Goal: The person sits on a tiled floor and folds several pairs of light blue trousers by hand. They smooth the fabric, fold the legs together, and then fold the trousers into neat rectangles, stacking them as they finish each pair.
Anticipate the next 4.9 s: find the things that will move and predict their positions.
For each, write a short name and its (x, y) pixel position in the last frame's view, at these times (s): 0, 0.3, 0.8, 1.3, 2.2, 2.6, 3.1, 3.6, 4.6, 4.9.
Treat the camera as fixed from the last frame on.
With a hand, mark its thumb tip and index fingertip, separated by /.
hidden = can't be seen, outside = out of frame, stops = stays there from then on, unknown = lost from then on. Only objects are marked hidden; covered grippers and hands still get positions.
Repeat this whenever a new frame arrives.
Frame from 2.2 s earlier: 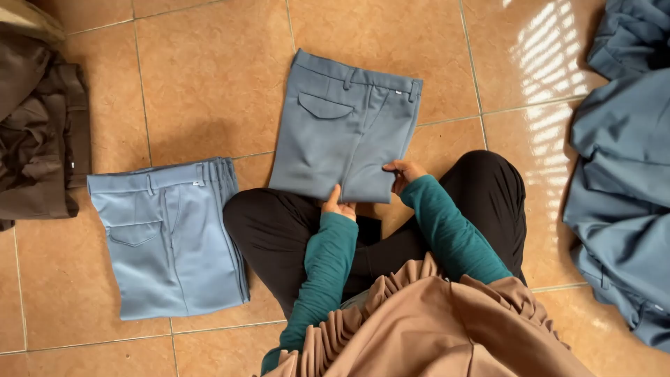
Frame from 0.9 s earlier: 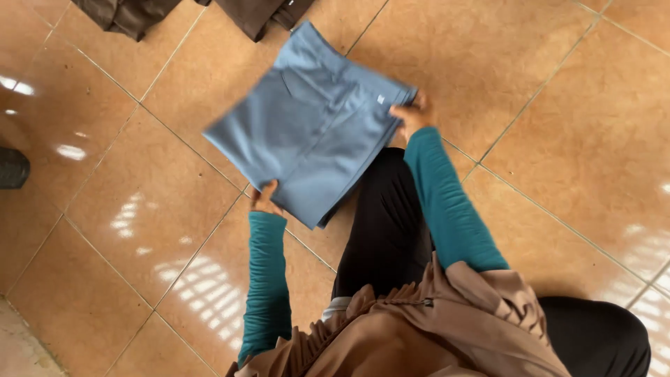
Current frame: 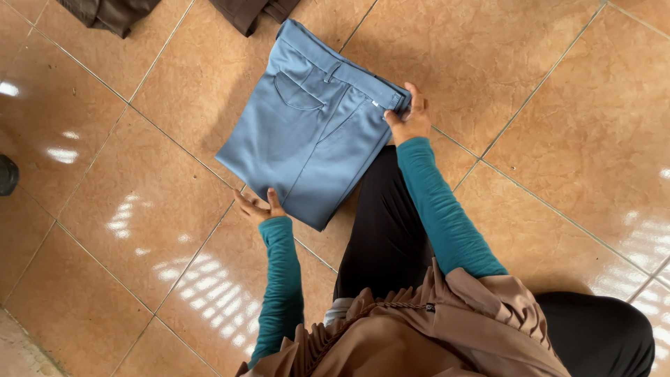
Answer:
left hand: (271, 187)/(232, 190) (338, 153)/(316, 131) (350, 148)/(331, 126) (412, 145)/(400, 116) (524, 195)/(529, 162) (548, 214)/(562, 185) (661, 332)/outside outside outside outside
right hand: (388, 113)/(409, 82) (357, 126)/(358, 93) (353, 143)/(353, 112) (411, 141)/(427, 112) (523, 193)/(556, 175) (556, 211)/(592, 198) (657, 323)/outside outside outside outside

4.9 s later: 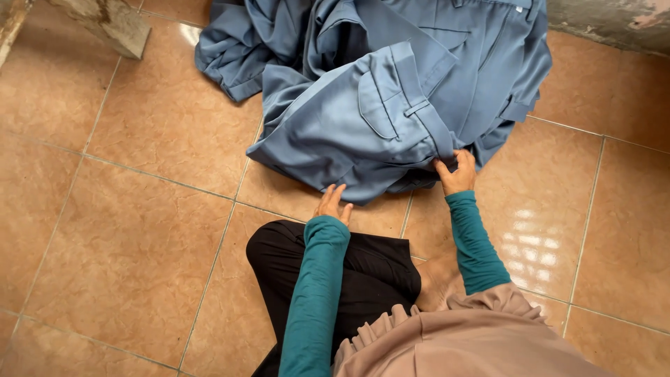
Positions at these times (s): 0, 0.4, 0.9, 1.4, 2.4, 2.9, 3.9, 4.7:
light blue trousers: (351, 126) (310, 126) (287, 151) (285, 150) (220, 191) (224, 193) (154, 308) (120, 344)
left hand: (351, 207)/(344, 187) (356, 211)/(315, 179) (302, 188)/(294, 191) (282, 195)/(290, 190) (218, 249)/(231, 236) (205, 264)/(235, 246) outside/(204, 369) outside
right hand: (434, 160)/(450, 151) (322, 190)/(323, 179) (298, 192)/(311, 158) (310, 142)/(314, 144) (211, 229)/(213, 221) (210, 271)/(207, 266) (226, 326)/(221, 313) (199, 280)/(209, 283)

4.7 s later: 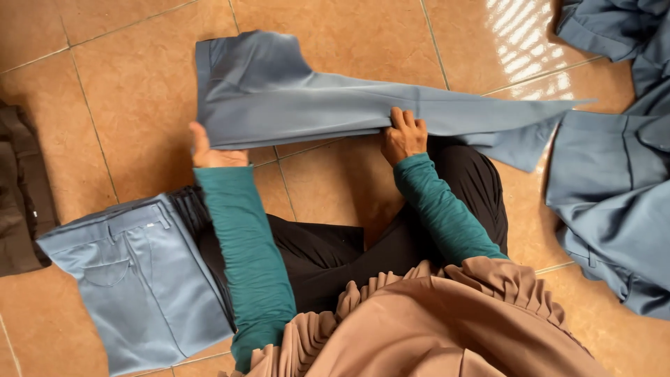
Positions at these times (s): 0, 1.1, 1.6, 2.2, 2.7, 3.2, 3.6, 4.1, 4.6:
light blue trousers: (351, 107) (310, 122) (299, 132) (278, 121) (260, 126) (249, 128) (240, 132) (237, 72) (286, 114)
left hand: (190, 117)/(214, 108) (238, 137)/(243, 154) (217, 163)/(230, 169) (204, 123)/(230, 137) (186, 127)/(214, 128) (173, 133)/(199, 130) (152, 136)/(180, 136) (122, 100)/(124, 97) (237, 181)/(219, 186)
right hand: (389, 127)/(392, 137) (413, 125)/(418, 121) (411, 116)/(411, 105) (434, 96)/(423, 101) (320, 195)/(339, 156) (305, 170)/(307, 152) (358, 160)/(360, 158) (464, 41)/(432, 38) (461, 99)/(459, 85)

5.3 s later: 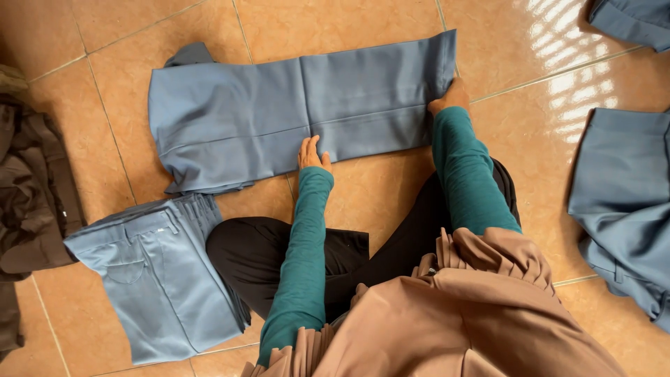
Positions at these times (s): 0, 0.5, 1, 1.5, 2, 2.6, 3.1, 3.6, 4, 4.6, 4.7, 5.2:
light blue trousers: (293, 115) (337, 105) (462, 89) (398, 93) (371, 104) (384, 117) (318, 124) (333, 114) (344, 121) (260, 149) (283, 142) (320, 145)
left hand: (325, 154)/(317, 137) (359, 140)/(350, 127) (510, 124)/(508, 104) (348, 100)/(373, 108) (367, 139)/(351, 109) (396, 174)/(406, 142) (386, 183)/(391, 184) (288, 158)/(266, 154) (313, 168)/(291, 168) (299, 144)/(281, 131) (315, 122)/(304, 95) (326, 198)/(325, 203)
right hand: (432, 108)/(449, 87) (478, 74)/(484, 48) outside (399, 100)/(407, 55) (496, 103)/(524, 86) (491, 71)/(489, 42) (346, 149)/(342, 122) (384, 151)/(369, 123) (369, 199)/(364, 154) (344, 189)/(346, 173) (352, 177)/(359, 165) (362, 174)/(371, 169)

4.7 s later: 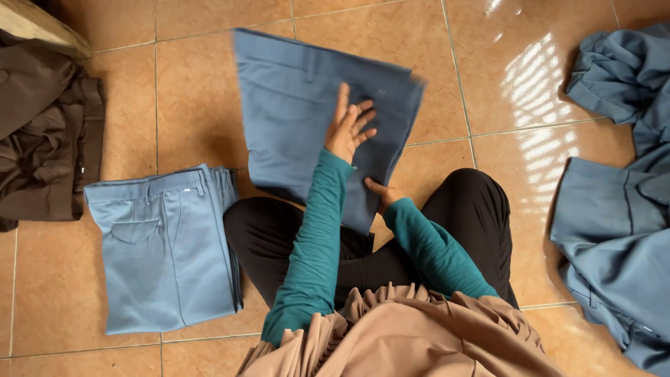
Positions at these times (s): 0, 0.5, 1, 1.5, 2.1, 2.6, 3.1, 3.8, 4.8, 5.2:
light blue trousers: (319, 124) (342, 143) (338, 169) (148, 203) (159, 253) (149, 258) stops
left hand: (355, 104)/(345, 89) (338, 190)/(331, 203) (327, 199)/(319, 186) (135, 270)/(120, 264) (187, 311)/(172, 323) (203, 237)/(169, 231) (211, 226)/(179, 220) (259, 189)/(236, 174) (559, 214)/(569, 189) (559, 239)/(566, 216)
right hand: (362, 178)/(368, 173) (371, 178)/(377, 180) (407, 150)/(403, 149) (219, 100)/(219, 76) (199, 198)/(209, 167) (191, 205)/(166, 187) (198, 217)/(177, 199) (263, 183)/(252, 160) (581, 208)/(621, 199) (617, 259)/(663, 244)

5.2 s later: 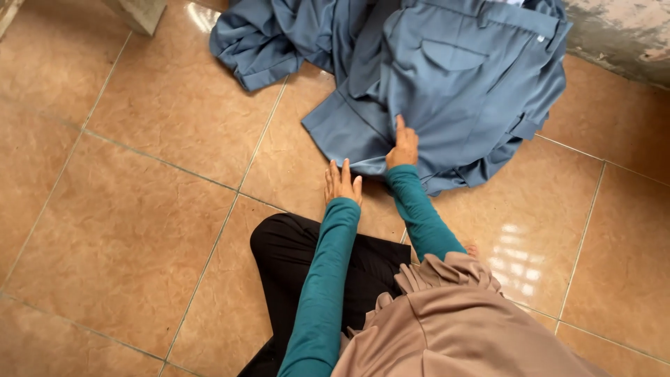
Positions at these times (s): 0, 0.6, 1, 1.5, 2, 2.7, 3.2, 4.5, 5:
light blue trousers: (450, 84) (405, 132) (398, 134) (374, 146) (359, 151) (325, 158) (321, 152) (215, 177) (197, 215)
left hand: (360, 179)/(346, 160) (337, 198)/(328, 189) (340, 188)/(336, 172) (314, 187)/(303, 188) (295, 192)/(294, 185) (275, 198)/(277, 187) (264, 200)/(273, 183) (94, 221)/(78, 217) outside
right hand: (400, 144)/(400, 115) (420, 150)/(421, 140) (433, 137)/(455, 119) (355, 192)/(340, 183) (433, 138)/(433, 121) (291, 195)/(279, 168) (295, 207)/(285, 192) (271, 139)/(275, 138) (222, 260)/(225, 261)

